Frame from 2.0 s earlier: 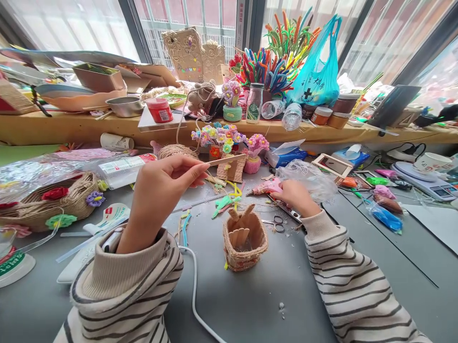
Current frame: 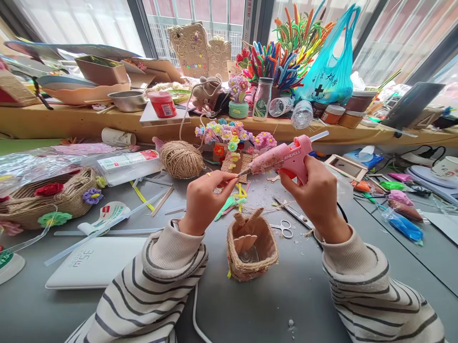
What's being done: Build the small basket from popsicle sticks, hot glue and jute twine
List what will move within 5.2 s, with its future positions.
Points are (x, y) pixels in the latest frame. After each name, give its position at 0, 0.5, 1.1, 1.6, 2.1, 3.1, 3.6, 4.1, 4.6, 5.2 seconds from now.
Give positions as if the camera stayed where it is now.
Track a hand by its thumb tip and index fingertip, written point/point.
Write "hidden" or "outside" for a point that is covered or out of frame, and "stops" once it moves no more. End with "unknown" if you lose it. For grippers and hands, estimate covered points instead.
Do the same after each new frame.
right hand: (281, 171)/(293, 171) (280, 171)/(292, 169) (281, 172)/(292, 167) (282, 172)/(292, 166) (283, 171)/(293, 165) (285, 171)/(295, 166) (284, 170)/(296, 164) (287, 169)/(297, 164) (288, 169)/(297, 164) (289, 168)/(298, 161)

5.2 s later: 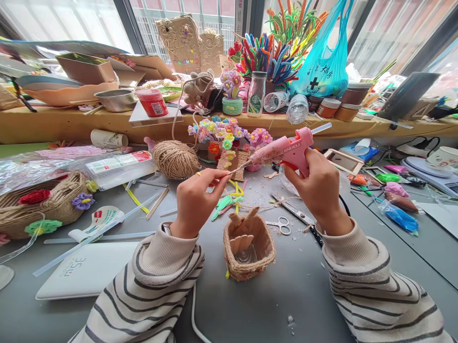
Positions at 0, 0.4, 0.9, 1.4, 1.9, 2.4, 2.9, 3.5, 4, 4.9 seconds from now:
pink hot glue gun: (288, 150) (288, 149) (289, 149) (290, 148) (292, 147) (294, 146) (295, 145) stops
wooden popsicle stick: (232, 173) (233, 172) (234, 171) (235, 170) (235, 169) (235, 168) (237, 168) stops
right hand: (285, 165)/(293, 157) (286, 164)/(294, 158) (288, 163)/(295, 155) (289, 163)/(297, 153) (291, 162)/(298, 152) (291, 163)/(300, 151) (292, 161)/(300, 155) (294, 161)/(302, 154) stops

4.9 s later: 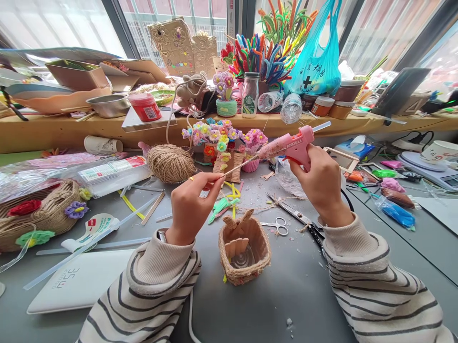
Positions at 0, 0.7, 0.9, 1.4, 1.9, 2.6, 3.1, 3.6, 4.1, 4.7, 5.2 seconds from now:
pink hot glue gun: (291, 145) (290, 147) (286, 153) (270, 174) (267, 181) (273, 185) stops
wooden popsicle stick: (233, 169) (234, 169) (232, 166) (224, 154) (226, 152) (266, 169) (276, 176) (280, 177) (291, 186) (257, 227) (250, 235)
left hand: (222, 181)/(222, 180) (222, 182)/(223, 180) (218, 178)/(219, 177) (205, 168)/(206, 173) (204, 170)/(205, 174) (220, 193)/(222, 194) (232, 198)/(232, 203) (227, 198)/(232, 202) (206, 182)/(200, 171) (223, 237)/(226, 236) (228, 242)/(236, 243)
right hand: (290, 160)/(297, 153) (290, 161)/(295, 155) (283, 167)/(291, 164) (271, 182)/(275, 177) (268, 185)/(271, 178) (333, 162)/(334, 149) (329, 167)/(337, 161) (327, 169)/(328, 166) (327, 174)/(333, 174) (274, 216)/(276, 222) (262, 228)/(264, 233)

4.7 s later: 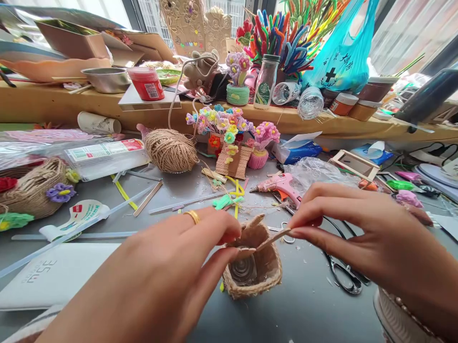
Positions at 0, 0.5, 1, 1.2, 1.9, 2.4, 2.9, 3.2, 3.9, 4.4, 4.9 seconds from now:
wooden popsicle stick: (270, 240) (258, 245) (258, 245) (258, 244) (260, 246) hidden hidden hidden hidden hidden hidden
left hand: (228, 250)/(231, 248) (231, 253)/(242, 256) (235, 249)/(249, 253) (243, 248)/(250, 257) (252, 263)/(246, 252) (248, 255)/(249, 253) (253, 258)/(250, 254) (250, 261)/(247, 254) (252, 259)/(250, 250) stops
right hand: (294, 229)/(295, 236) (274, 239)/(275, 245) (268, 245)/(270, 251) (269, 244)/(270, 251) (269, 245)/(266, 253) (269, 246)/(266, 254) (268, 246)/(266, 256) stops

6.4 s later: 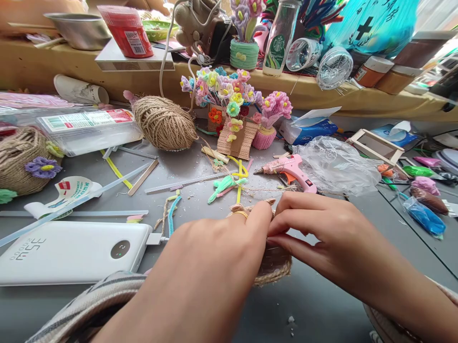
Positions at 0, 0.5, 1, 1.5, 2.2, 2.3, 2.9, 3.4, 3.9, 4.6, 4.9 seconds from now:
left hand: (257, 243)/(255, 243) (256, 243)/(252, 244) (256, 241)/(253, 239) (253, 244)/(250, 244) (254, 248)/(252, 241) (255, 246)/(252, 238) (248, 238)/(245, 246) (170, 192)/(156, 198) (156, 203)/(133, 217) (169, 202)/(151, 211) (199, 208)/(189, 204)
right hand: (273, 237)/(269, 243) (273, 237)/(271, 241) (274, 237)/(274, 244) (272, 235)/(272, 244) (271, 238)/(273, 243) (272, 236)/(273, 242) (311, 179)/(307, 183) (288, 151)/(288, 149) (278, 156)/(277, 149) (280, 154)/(280, 149) (281, 153)/(280, 149)

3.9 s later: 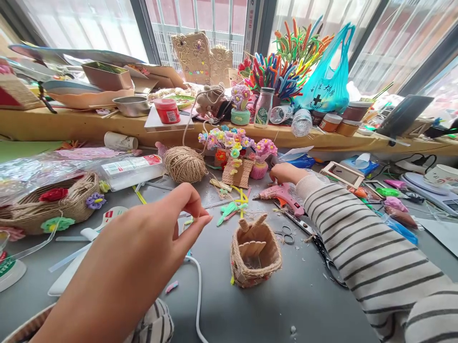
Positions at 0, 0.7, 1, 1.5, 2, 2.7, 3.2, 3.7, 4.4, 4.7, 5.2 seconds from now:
wooden popsicle stick: (260, 248) (260, 248) (260, 248) (260, 248) (271, 277) (272, 276) (273, 283) (263, 249) hidden hidden hidden
wooden popsicle stick: hidden hidden hidden hidden hidden (298, 156) (306, 177) (322, 220) (278, 237) hidden hidden
small jute twine basket: (255, 254) (255, 254) (255, 254) (256, 254) (264, 283) (265, 281) (267, 286) (275, 257) stops
left hand: (204, 215)/(192, 223) (208, 215)/(197, 221) (222, 220)/(215, 218) (237, 230)/(235, 237) (233, 257)/(237, 267) (235, 255)/(237, 265) (228, 265)/(238, 276) (239, 230)/(236, 221) (266, 248)/(272, 240) (267, 245)/(273, 244) (267, 244)/(276, 235)

